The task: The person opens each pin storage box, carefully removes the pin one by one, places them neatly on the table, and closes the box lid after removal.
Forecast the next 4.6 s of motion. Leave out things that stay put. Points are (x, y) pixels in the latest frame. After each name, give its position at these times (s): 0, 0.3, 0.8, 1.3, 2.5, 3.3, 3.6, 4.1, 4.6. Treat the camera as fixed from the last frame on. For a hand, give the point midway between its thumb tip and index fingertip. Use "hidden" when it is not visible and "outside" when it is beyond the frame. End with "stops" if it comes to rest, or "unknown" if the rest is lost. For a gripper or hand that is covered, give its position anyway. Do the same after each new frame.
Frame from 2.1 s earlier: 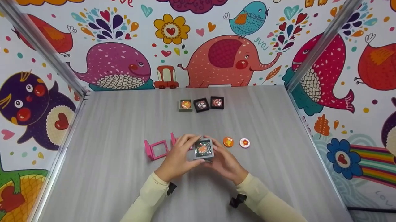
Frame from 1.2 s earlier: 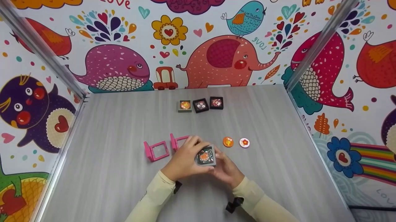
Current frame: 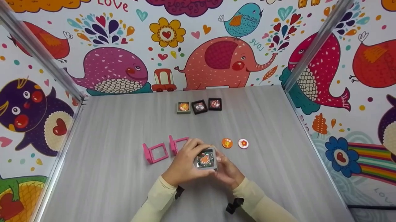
gray pin box: (207, 159) (206, 159) (210, 155) (207, 154) (205, 144) stops
dark green pin with orange figure: (205, 159) (205, 160) (210, 155) (209, 154) (240, 131) (256, 139) (255, 140) stops
left hand: (214, 162) (213, 163) (204, 158) (201, 154) (199, 142) (196, 143) (182, 155) (152, 175) (136, 190)
right hand: (211, 155) (210, 154) (214, 153) (211, 152) (238, 134) (253, 141) (254, 144) (239, 125) (219, 107)

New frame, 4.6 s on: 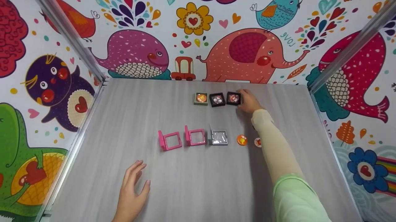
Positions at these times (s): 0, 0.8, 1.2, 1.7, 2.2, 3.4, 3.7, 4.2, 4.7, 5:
black pin box: (233, 99) (235, 96) (240, 98) (250, 120) (226, 147) (228, 152) (228, 153) (230, 155) (232, 155) (231, 150)
red pin with white figure: (233, 98) (236, 96) (240, 98) (250, 120) (226, 147) (228, 152) (228, 154) (230, 155) (233, 155) (230, 151)
left hand: (148, 175) (143, 176) (145, 174) (154, 166) (197, 153) (228, 154) (236, 156) (237, 159) (241, 160) (239, 155)
right hand: (238, 102) (235, 97) (240, 101) (248, 125) (226, 152) (233, 145) (231, 148) (232, 150) (234, 152) (235, 149)

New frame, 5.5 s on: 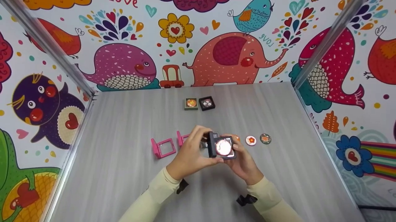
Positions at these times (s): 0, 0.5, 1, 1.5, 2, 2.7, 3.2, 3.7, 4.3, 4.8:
black pin box: (222, 147) (215, 152) (210, 160) (184, 170) (168, 169) (168, 168) (155, 165) stops
red pin with white figure: (223, 147) (219, 150) (218, 156) (229, 145) (241, 140) (237, 155) stops
left hand: (220, 150) (213, 150) (211, 158) (179, 169) (162, 172) stops
right hand: (227, 144) (223, 148) (215, 158) (226, 150) (238, 145) (235, 158) (230, 146) (214, 109) (206, 104) (210, 105)

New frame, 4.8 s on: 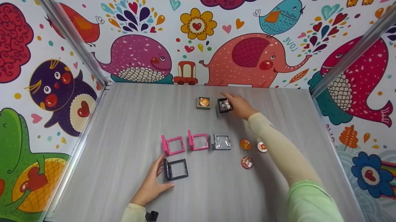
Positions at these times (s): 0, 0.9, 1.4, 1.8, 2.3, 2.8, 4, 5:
black pin box: (225, 105) (211, 145) (213, 151) (214, 150) (213, 158) (217, 161) (218, 158) (204, 163)
dark pin with white figures: (225, 105) (211, 145) (213, 151) (214, 151) (213, 159) (218, 162) (221, 159) (252, 142)
left hand: (170, 171) (186, 158) (206, 154) (206, 152) (219, 159) (224, 165) (209, 154) (199, 162)
right hand: (224, 106) (211, 149) (212, 154) (222, 142) (221, 150) (222, 158) (225, 153) (245, 145)

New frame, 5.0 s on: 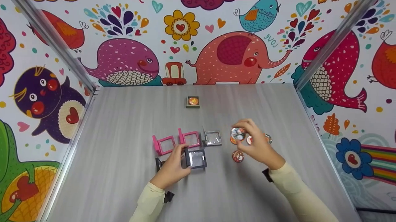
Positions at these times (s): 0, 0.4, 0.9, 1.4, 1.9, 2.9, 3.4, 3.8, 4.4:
dark pin with white figures: (238, 133) (254, 142) (253, 156) stops
light green pin box: (193, 102) (193, 102) (193, 102) (193, 102) (193, 102) (214, 114) (213, 155) (205, 162) (209, 161)
orange pin with yellow figure: (194, 101) (194, 101) (194, 101) (194, 101) (194, 101) (214, 113) (214, 155) (205, 162) (208, 161)
left hand: (190, 158) (187, 161) (185, 157) (172, 165) (152, 178) (147, 176) (190, 163) (211, 164) (217, 163)
right hand: (233, 138) (250, 146) (249, 159) (239, 140) (202, 105) (217, 119) (218, 158) (212, 159) (212, 154)

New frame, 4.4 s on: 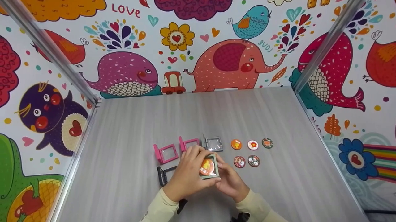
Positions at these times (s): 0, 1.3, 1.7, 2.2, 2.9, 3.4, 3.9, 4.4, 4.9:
light green pin box: (209, 167) (218, 161) (217, 159) (216, 163) (218, 165) stops
orange pin with yellow figure: (207, 167) (221, 161) (220, 159) (223, 164) (274, 152) (271, 160) stops
left hand: (217, 169) (206, 158) (207, 157) (210, 159) (213, 163) (210, 164) (161, 181) (170, 179) (180, 183)
right hand: (212, 160) (227, 157) (227, 156) (221, 167) (268, 154) (266, 163) (227, 163) (184, 190) (182, 189)

